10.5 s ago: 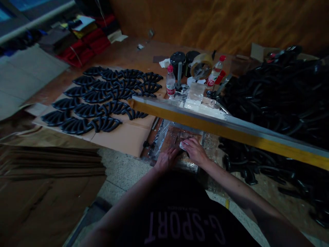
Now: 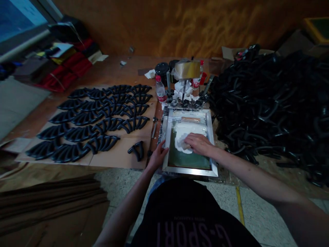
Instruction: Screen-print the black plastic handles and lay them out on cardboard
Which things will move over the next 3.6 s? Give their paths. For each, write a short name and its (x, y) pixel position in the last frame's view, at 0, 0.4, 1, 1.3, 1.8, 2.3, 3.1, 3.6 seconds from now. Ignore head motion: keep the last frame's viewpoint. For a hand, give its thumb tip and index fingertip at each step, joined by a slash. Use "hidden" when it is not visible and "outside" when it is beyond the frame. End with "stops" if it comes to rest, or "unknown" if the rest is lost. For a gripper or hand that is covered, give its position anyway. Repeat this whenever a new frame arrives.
aluminium screen-printing frame: (190, 141) (190, 142) (217, 119) (217, 115) (217, 115) (217, 115) (190, 140) (190, 142)
small ink squeegee: (185, 141) (187, 150) (190, 97) (190, 97) (190, 97) (190, 97) (185, 130) (184, 146)
black plastic handle: hidden hidden (187, 143) (185, 141) (127, 159) (128, 157) (132, 152) (132, 152)
left hand: (168, 149)/(165, 142) (168, 149)/(165, 141) (154, 112)/(162, 110) (174, 135)/(179, 136) (132, 156)/(135, 158) unknown
right hand: (190, 144)/(186, 145) (191, 148)/(184, 147) (211, 121)/(210, 121) (188, 143)/(189, 143) (235, 135)/(228, 133) (188, 142)/(183, 140) (187, 133)/(185, 132) (190, 146)/(184, 146)

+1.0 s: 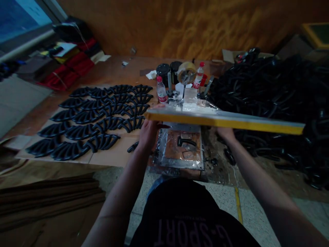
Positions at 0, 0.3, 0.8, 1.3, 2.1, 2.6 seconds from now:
aluminium screen-printing frame: (216, 118) (216, 114) (216, 114) (216, 114) (189, 140) (189, 142)
small ink squeegee: (190, 98) (190, 98) (190, 98) (190, 98) (184, 130) (184, 145)
black plastic handle: (187, 142) (185, 140) (127, 157) (128, 155) (133, 149) (133, 149)
left hand: (154, 110)/(163, 109) (174, 133)/(179, 135) (132, 154)/(135, 157) unknown
right hand: (210, 121)/(210, 121) (188, 143)/(189, 143) (234, 136)/(228, 134) (188, 142)/(182, 140) (187, 133)/(185, 131) (190, 146)/(184, 145)

